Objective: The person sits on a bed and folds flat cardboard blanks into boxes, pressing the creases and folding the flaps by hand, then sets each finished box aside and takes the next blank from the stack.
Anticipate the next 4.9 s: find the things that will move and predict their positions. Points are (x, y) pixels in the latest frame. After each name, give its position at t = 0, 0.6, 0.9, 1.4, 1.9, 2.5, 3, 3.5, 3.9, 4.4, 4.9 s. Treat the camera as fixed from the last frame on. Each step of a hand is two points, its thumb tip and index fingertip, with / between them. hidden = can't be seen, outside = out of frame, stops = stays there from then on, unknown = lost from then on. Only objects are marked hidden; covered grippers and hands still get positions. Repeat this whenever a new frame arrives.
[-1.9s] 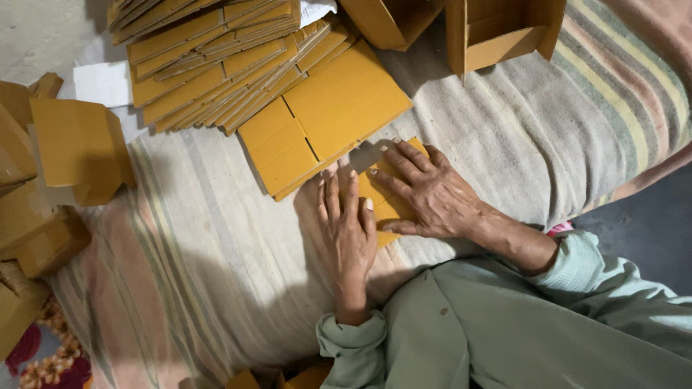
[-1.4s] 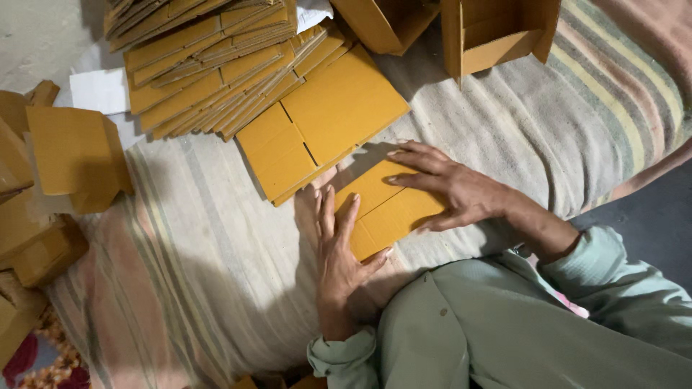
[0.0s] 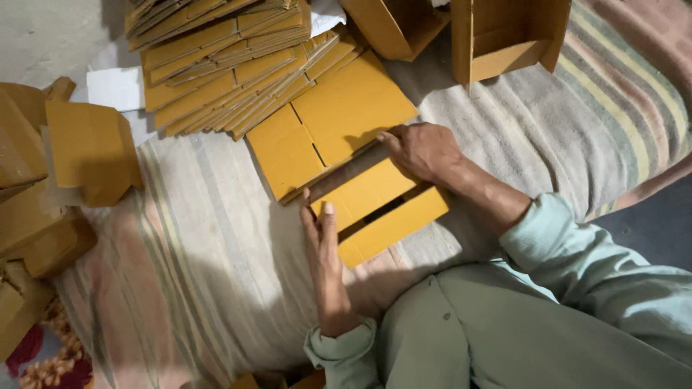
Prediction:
left hand: (326, 206)/(307, 191) (317, 205)/(314, 189) (288, 228)/(308, 198) (319, 214)/(315, 200) (307, 217)/(310, 202) (343, 193)/(328, 185) (340, 191)/(319, 188) (342, 191)/(328, 193) (326, 193)/(315, 198) (320, 201)/(307, 205) (325, 197)/(313, 202)
right hand: (381, 138)/(394, 141) (370, 192)/(373, 146) (324, 245)/(312, 200) (372, 183)/(369, 145) (319, 235)/(308, 196) (348, 192)/(349, 153) (375, 172)/(376, 132) (368, 173)/(368, 135) (386, 157)/(388, 120) (391, 155)/(392, 118) (388, 163)/(389, 123)

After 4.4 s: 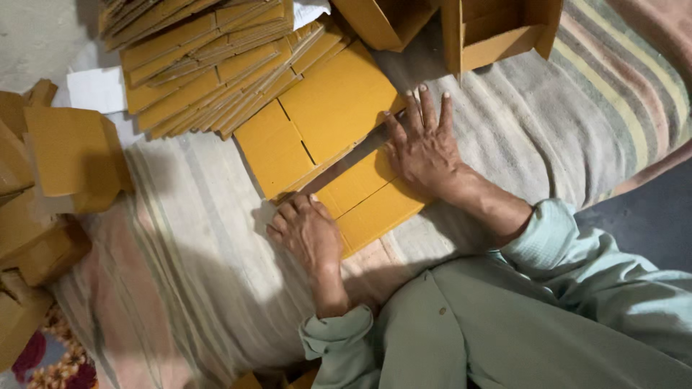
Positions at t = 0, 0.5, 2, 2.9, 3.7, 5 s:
left hand: (314, 196)/(301, 200) (319, 192)/(307, 197) (333, 212)/(311, 183) (383, 242)/(346, 191) (376, 246)/(341, 195) (357, 216)/(330, 189)
right hand: (384, 146)/(385, 108) (382, 155)/(381, 114) (380, 183)/(375, 142) (381, 220)/(353, 181) (399, 221)/(362, 178) (380, 205)/(371, 160)

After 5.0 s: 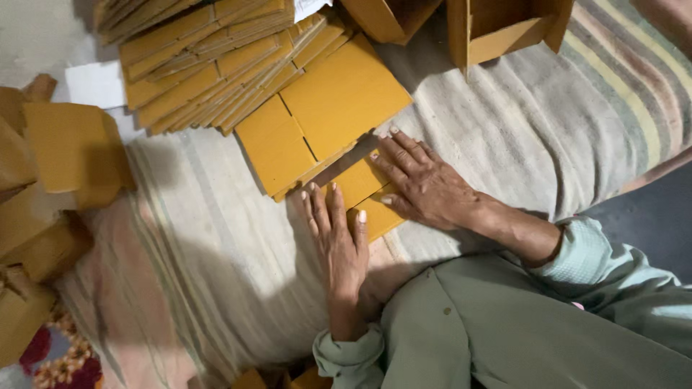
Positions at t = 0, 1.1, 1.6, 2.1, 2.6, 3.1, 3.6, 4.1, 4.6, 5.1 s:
yellow cardboard box: (369, 198) (371, 195) (373, 196) (373, 193) (374, 192) (373, 194) (373, 196) (376, 197) (385, 202) (313, 173)
left hand: (360, 212)/(333, 185) (352, 202)/(330, 177) (347, 204)/(312, 182) (342, 205)/(299, 190) (335, 206)/(304, 189) (334, 207)/(304, 188) (331, 213)/(307, 190) (332, 215)/(312, 193) (291, 243)/(287, 205) (348, 200)/(343, 190)
right hand: (384, 201)/(374, 155) (364, 211)/(357, 165) (369, 215)/(360, 166) (396, 236)/(356, 167) (369, 209)/(360, 161) (377, 199)/(387, 135) (383, 199)/(389, 142) (387, 192)/(398, 135) (408, 153)/(414, 122) (362, 140)/(353, 136)

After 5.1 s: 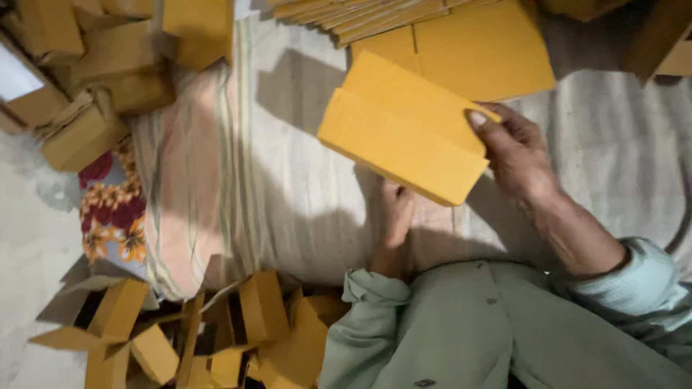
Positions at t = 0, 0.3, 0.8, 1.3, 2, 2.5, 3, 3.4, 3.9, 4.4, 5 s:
yellow cardboard box: (405, 129) (291, 203) hidden hidden hidden hidden hidden hidden hidden hidden hidden
yellow cardboard box blank: (454, 54) (454, 54) (454, 54) (443, 65) (444, 118) (476, 142) (489, 150) (469, 152) (484, 153) (473, 156) (473, 157)
left hand: (415, 173)/(413, 161) (425, 165)/(424, 150) (415, 178)/(414, 163) (357, 103)/(353, 105) (350, 183)/(344, 162) (389, 192)/(384, 151) (443, 216)/(424, 166) (405, 169)/(374, 130) (420, 210)/(404, 144) (417, 215)/(400, 149) (407, 182)/(380, 151)
right hand: (475, 115)/(463, 108) (350, 178)/(342, 169) (370, 227)/(354, 197) (520, 68)/(544, 54) (543, 138)/(544, 117) (546, 215)/(564, 138) (535, 197)/(503, 169) (525, 148)/(565, 81) (408, 185)/(415, 123) (449, 136)/(480, 78) (460, 137)/(479, 88)

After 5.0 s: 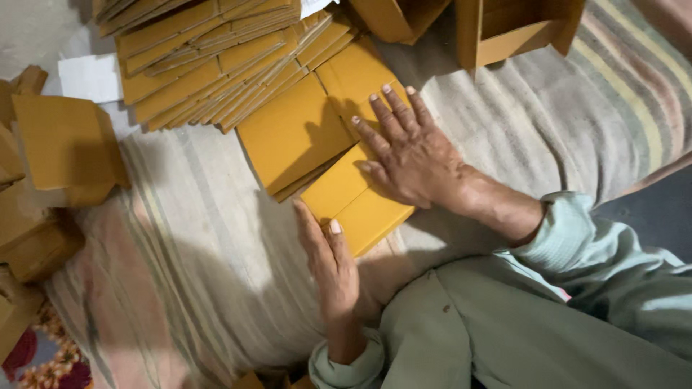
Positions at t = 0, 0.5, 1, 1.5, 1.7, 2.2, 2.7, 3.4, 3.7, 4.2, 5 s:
left hand: (333, 223)/(299, 203) (338, 184)/(313, 163) (322, 188)/(299, 175) (357, 173)/(323, 149) (323, 193)/(291, 175) (329, 190)/(306, 173) (335, 176)/(322, 167) (346, 174)/(330, 160) (345, 182)/(337, 159) (400, 237)/(349, 185) (379, 246)/(315, 207)
right hand: (361, 165)/(358, 116) (373, 147)/(371, 103) (373, 154)/(372, 120) (375, 155)/(371, 121) (363, 161)/(367, 124) (371, 154)/(372, 130) (346, 170)/(346, 158) (350, 173)/(362, 160) (361, 179)/(358, 135) (384, 210)/(354, 163) (430, 176)/(407, 131)

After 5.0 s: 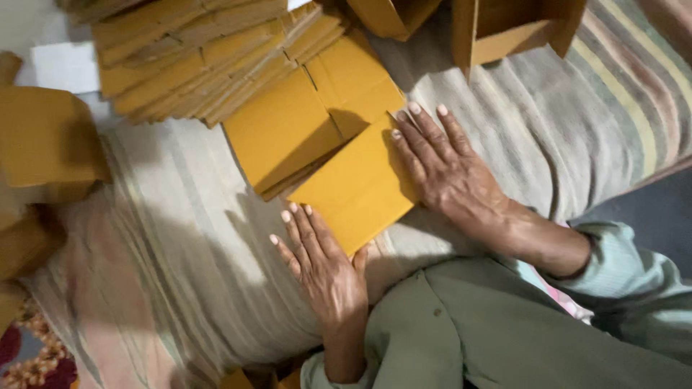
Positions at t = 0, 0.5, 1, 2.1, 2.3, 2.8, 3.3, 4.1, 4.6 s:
left hand: (370, 245)/(305, 205) (369, 243)/(304, 205) (379, 234)/(316, 193) (378, 234)/(313, 200) (360, 227)/(305, 203) (346, 186)/(314, 161) (339, 173)/(324, 169) (322, 183)/(310, 163) (325, 185)/(315, 167)
right hand: (423, 175)/(400, 129) (418, 182)/(391, 138) (400, 190)/(372, 151) (393, 220)/(377, 153) (389, 226)/(390, 144) (351, 181)/(348, 126) (350, 159)/(350, 114) (327, 187)/(320, 146) (363, 144)/(362, 97)

